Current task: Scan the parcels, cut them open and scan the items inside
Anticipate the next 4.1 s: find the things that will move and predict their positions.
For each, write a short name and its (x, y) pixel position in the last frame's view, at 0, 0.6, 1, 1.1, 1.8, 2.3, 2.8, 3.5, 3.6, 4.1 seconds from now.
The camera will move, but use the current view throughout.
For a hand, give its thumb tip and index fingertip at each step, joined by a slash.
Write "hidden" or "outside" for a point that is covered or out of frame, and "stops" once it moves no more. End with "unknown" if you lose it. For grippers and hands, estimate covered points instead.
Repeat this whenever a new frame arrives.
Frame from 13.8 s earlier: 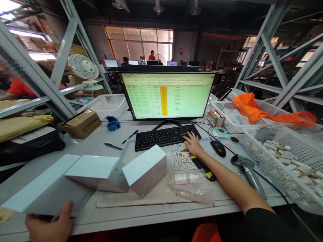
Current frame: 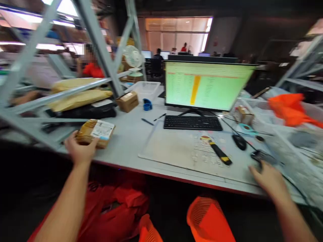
small yellow-taped cardboard parcel: (96, 133) (179, 146) (183, 148) (183, 147) (171, 151) (176, 150) (187, 150) (189, 152) (188, 151) (188, 146)
grey barcode scanner: (263, 160) (275, 179) (274, 175) (274, 174) (273, 168) stops
black and yellow utility knife: (220, 152) (220, 152) (220, 152) (220, 152) (220, 152) (220, 152) (222, 152) (205, 168) (208, 164) (239, 170)
left hand: (98, 138)/(80, 133) (186, 138)/(186, 134) (191, 138)/(190, 137) (190, 138)/(189, 137) (163, 155)/(168, 146) (186, 160)/(179, 146) (195, 162)/(193, 149) (192, 163)/(191, 150) (193, 162)/(191, 150) (184, 155)/(184, 147)
right hand: (250, 163)/(256, 156) (261, 175)/(257, 167) unknown

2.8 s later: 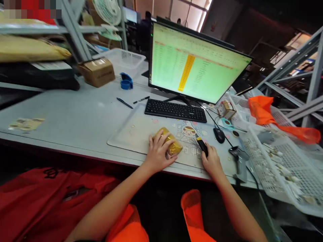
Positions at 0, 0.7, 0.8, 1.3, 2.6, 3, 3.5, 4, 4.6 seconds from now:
small yellow-taped cardboard parcel: (169, 143) (170, 144) (169, 144) (170, 139) (166, 143) (176, 149) (181, 152) (187, 151) (180, 149)
black and yellow utility knife: (202, 146) (185, 163) (188, 159) (215, 165) (211, 151) (190, 162) (210, 150) (218, 156) (218, 156)
left hand: (175, 156)/(174, 142) (172, 156)/(173, 143) (173, 156)/(172, 143) (163, 148)/(166, 139) (163, 153)/(165, 134) (172, 157)/(166, 141) (177, 161)/(173, 147) (185, 148)/(179, 149) (180, 133)/(173, 141)
right hand: (204, 153)/(204, 145) (187, 168)/(184, 157) (196, 160)/(194, 151) (214, 169)/(214, 160) (211, 153)/(211, 146) (194, 167)/(190, 155) (212, 151)/(210, 144) (196, 153)/(196, 142) (189, 160)/(187, 158)

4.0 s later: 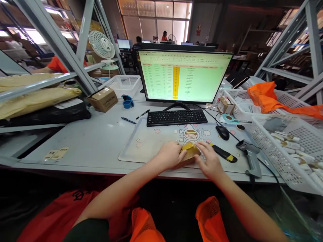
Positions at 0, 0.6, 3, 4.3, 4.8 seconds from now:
small yellow-taped cardboard parcel: (189, 153) (181, 153) hidden hidden hidden
bubble wrap pouch: hidden (183, 151) (203, 159) (179, 119) (271, 177)
round white jar: hidden hidden (203, 154) (187, 133) (191, 146)
left hand: (186, 151)/(181, 152) (179, 137)/(174, 146) (222, 160)/(223, 153) (176, 101)/(172, 108) (196, 151)/(193, 139)
right hand: (197, 153)/(196, 142) (192, 161)/(189, 159) outside (184, 139)/(188, 125) (292, 178)/(284, 178)

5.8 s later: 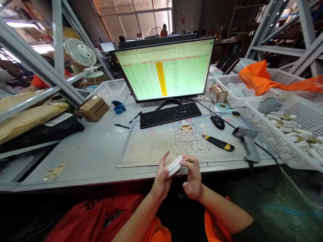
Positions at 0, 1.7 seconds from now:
round white jar: (174, 166) (203, 163)
right hand: (183, 183)/(180, 161) (206, 167)/(205, 153)

